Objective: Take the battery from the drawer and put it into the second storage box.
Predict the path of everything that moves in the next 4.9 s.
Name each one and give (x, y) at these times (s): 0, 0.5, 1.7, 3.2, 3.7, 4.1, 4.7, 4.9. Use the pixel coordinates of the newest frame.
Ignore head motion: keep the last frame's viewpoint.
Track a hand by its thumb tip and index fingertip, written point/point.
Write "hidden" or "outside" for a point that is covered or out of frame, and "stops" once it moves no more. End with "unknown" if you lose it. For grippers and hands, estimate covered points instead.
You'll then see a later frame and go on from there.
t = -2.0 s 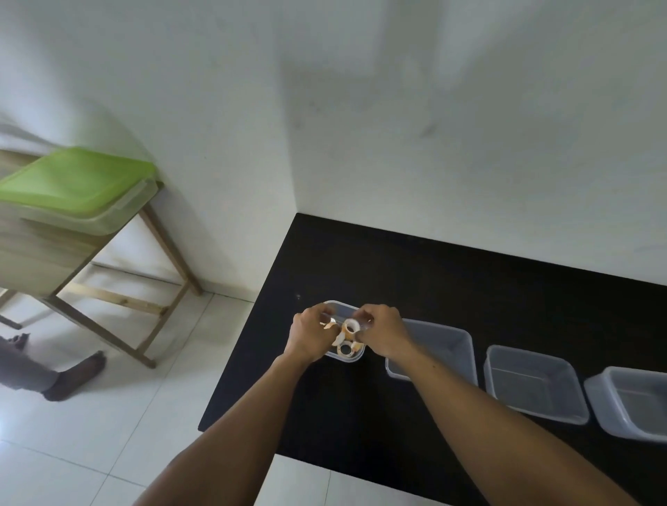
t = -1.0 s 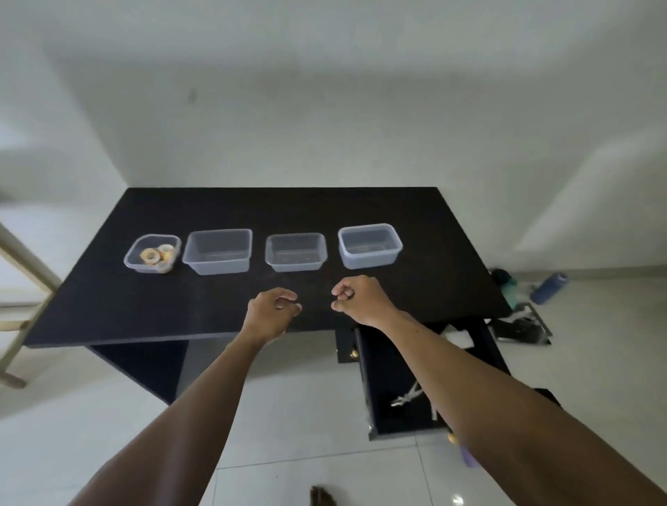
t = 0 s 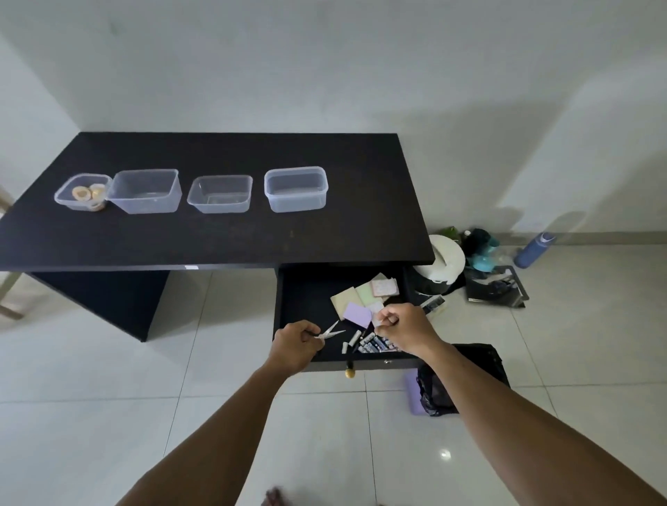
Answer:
bunch of white batteries: (354, 340) (354, 340) (354, 340) (358, 334) (341, 342) (341, 338) (353, 344) (347, 341)
bunch of dark and silver batteries: (379, 342) (379, 342) (377, 340) (379, 331) (367, 338) (373, 329) (378, 342) (375, 342)
left hand: (320, 341)/(319, 334) (314, 333)/(314, 326) (347, 346)/(349, 340) (351, 334)/(353, 329) (339, 340)/(351, 335) (351, 347)/(349, 342) (355, 356)/(363, 350) (354, 354)/(359, 350)
right hand: (378, 330)/(378, 322) (376, 319)/(376, 311) (391, 337)/(385, 329) (384, 336)/(374, 328) (374, 336)/(362, 332) (376, 332)/(364, 326) (384, 345)/(378, 338) (381, 344)/(375, 339)

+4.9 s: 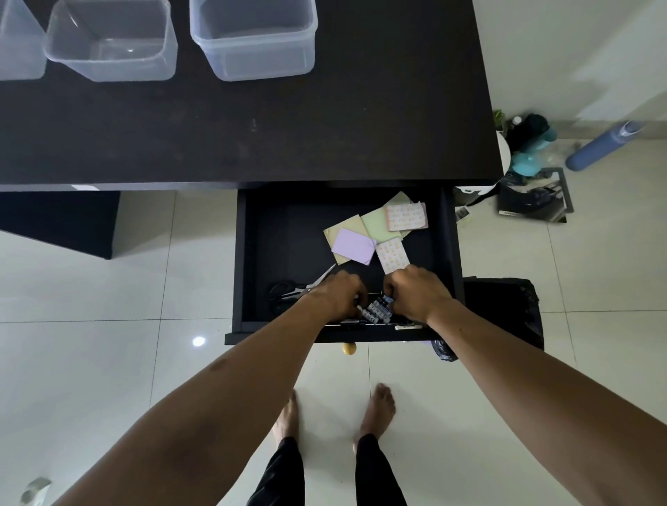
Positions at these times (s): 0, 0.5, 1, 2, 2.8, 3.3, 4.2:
bunch of white batteries: (347, 295) (322, 290) (318, 289) (321, 294) (320, 294) (319, 295) (330, 287)
bunch of dark and silver batteries: (388, 298) (395, 284) (386, 284) (401, 300) (376, 296) (384, 294) (402, 292)
left hand: (357, 312)/(363, 305) (340, 280)/(336, 277) (327, 277)/(339, 257) (328, 283)/(334, 279) (325, 281)/(332, 278) (324, 283)/(334, 278) (343, 298)/(342, 292)
right hand: (396, 301)/(387, 293) (393, 271)/(379, 277) (362, 302)/(370, 290) (365, 289)/(390, 290) (378, 308)/(379, 298) (381, 301)/(372, 296) (387, 291)/(383, 283)

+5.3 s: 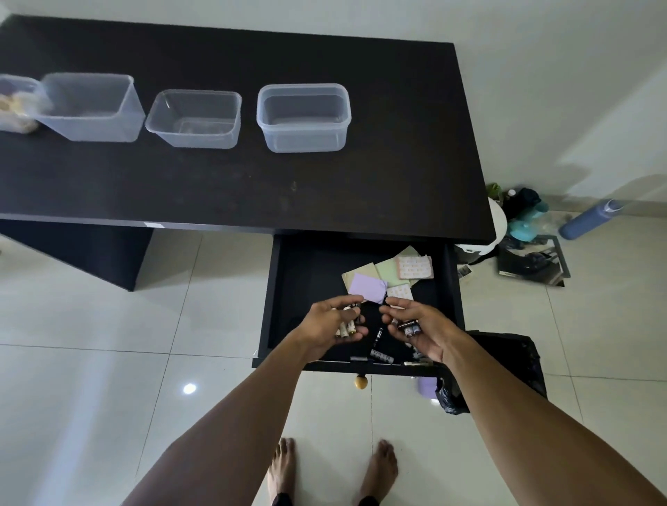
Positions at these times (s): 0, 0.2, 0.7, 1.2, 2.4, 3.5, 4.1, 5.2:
bunch of white batteries: (346, 324) (338, 324) (202, 306) outside (57, 80) (94, 112) stops
bunch of dark and silver batteries: (410, 328) (404, 328) (295, 297) (75, 180) (90, 85) (114, 118) (120, 121) (120, 121)
left hand: (357, 312)/(364, 301) (349, 317)/(352, 301) (210, 304)/(214, 287) outside (59, 85)/(65, 70) (73, 99)/(90, 86) (46, 63)/(58, 57) (150, 200)/(163, 195)
right hand: (389, 315)/(385, 302) (385, 315)/(379, 303) (269, 292)/(262, 283) (35, 165)/(31, 157) (72, 84)/(68, 75) (102, 115)/(106, 100) (64, 72)/(79, 58) (184, 213)/(197, 201)

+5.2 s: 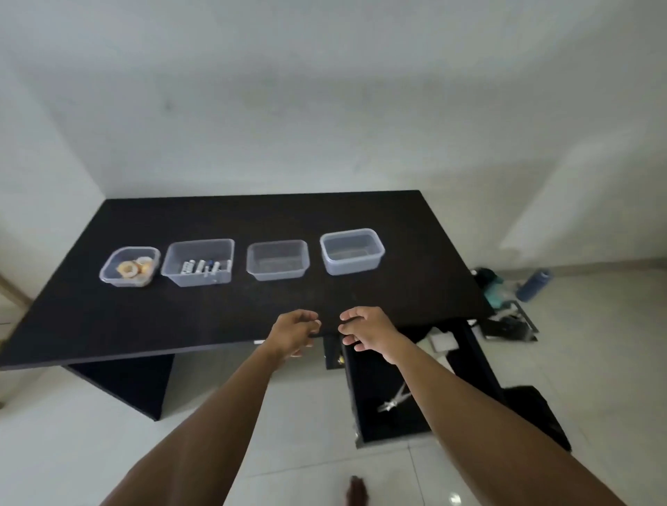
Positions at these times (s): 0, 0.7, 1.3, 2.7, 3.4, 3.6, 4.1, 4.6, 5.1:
small bunch of mixed batteries: hidden (460, 413) hidden (441, 414) (433, 397) (435, 388) (422, 384) (427, 411) (428, 414)
bunch of silver batteries: hidden (487, 397) (458, 395) (458, 395) (459, 394) (458, 398) (451, 384) (462, 398) (456, 395)
left hand: (316, 325)/(318, 320) (426, 393)/(423, 390) (448, 415)/(442, 395) (431, 419)/(435, 413) (424, 405)/(432, 402) (431, 397)/(435, 392) (428, 398)/(424, 399) (418, 426)/(418, 423) (429, 417)/(418, 427)
right hand: (340, 330)/(341, 321) (467, 375)/(461, 367) (467, 397)/(460, 390) (468, 391)/(460, 390) (459, 378)/(456, 383) (459, 391)/(454, 391) (446, 387)/(440, 387) (468, 396)/(469, 391) (459, 397)/(456, 396)

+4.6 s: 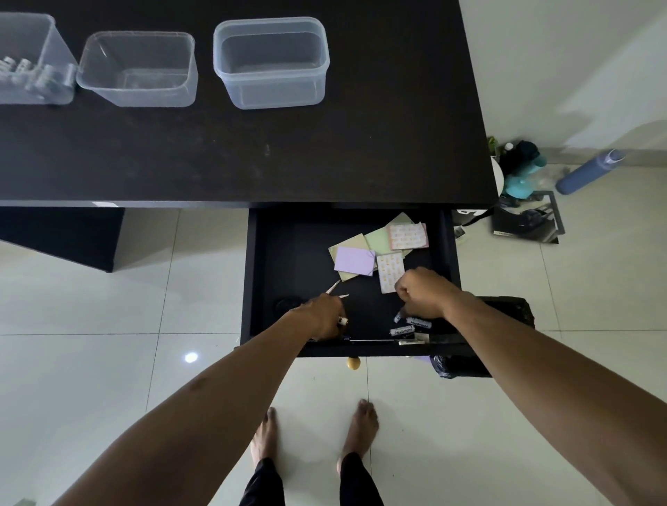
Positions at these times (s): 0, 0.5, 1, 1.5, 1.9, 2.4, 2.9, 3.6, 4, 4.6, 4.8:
small bunch of mixed batteries: (343, 321) (344, 324) (355, 287) (358, 300) (341, 301) (337, 306) (330, 308) (334, 297) (329, 293) (109, 270) outside
bunch of silver batteries: (400, 312) (395, 306) (410, 284) (405, 295) (401, 303) (400, 315) (388, 316) (400, 291) (389, 296) (209, 259) (29, 209)
left hand: (335, 333)/(331, 332) (351, 326)/(336, 333) (357, 278)/(370, 273) (370, 278)/(368, 282) (347, 281)/(353, 282) (344, 285)/(348, 286) (333, 288)/(341, 288) (346, 290)/(350, 280) (340, 287)/(347, 276) (142, 249)/(153, 228) outside/(5, 204)
right hand: (411, 309)/(412, 305) (399, 308)/(395, 306) (407, 299)/(419, 303) (419, 312)/(413, 301) (406, 313)/(403, 317) (386, 338)/(405, 313) (381, 300)/(394, 316) (389, 261)/(368, 278) (369, 269)/(364, 265) (197, 233)/(193, 222) (43, 193)/(43, 180)

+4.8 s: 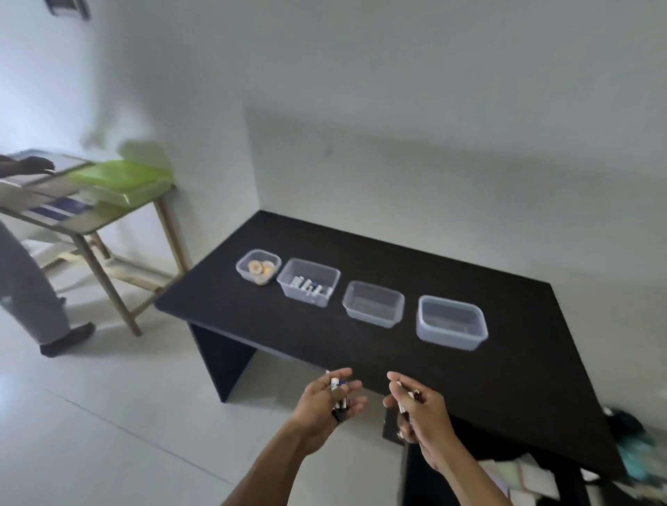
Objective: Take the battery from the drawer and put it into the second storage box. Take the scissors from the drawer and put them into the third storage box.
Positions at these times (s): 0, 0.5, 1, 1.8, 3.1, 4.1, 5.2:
small bunch of mixed batteries: (339, 396) (287, 311) (295, 273) (306, 280) stops
bunch of silver batteries: (407, 400) (341, 304) (324, 273) (314, 282) stops
left hand: (348, 391)/(352, 378) (294, 304)/(298, 295) (302, 263)/(303, 258) (299, 274)/(309, 269) (324, 277)/(328, 282) (441, 488)/(445, 494) outside/(437, 504)
right hand: (391, 386)/(387, 378) (326, 291)/(323, 288) (312, 258)/(311, 257) (306, 275)/(306, 267) (359, 289)/(360, 285) outside outside

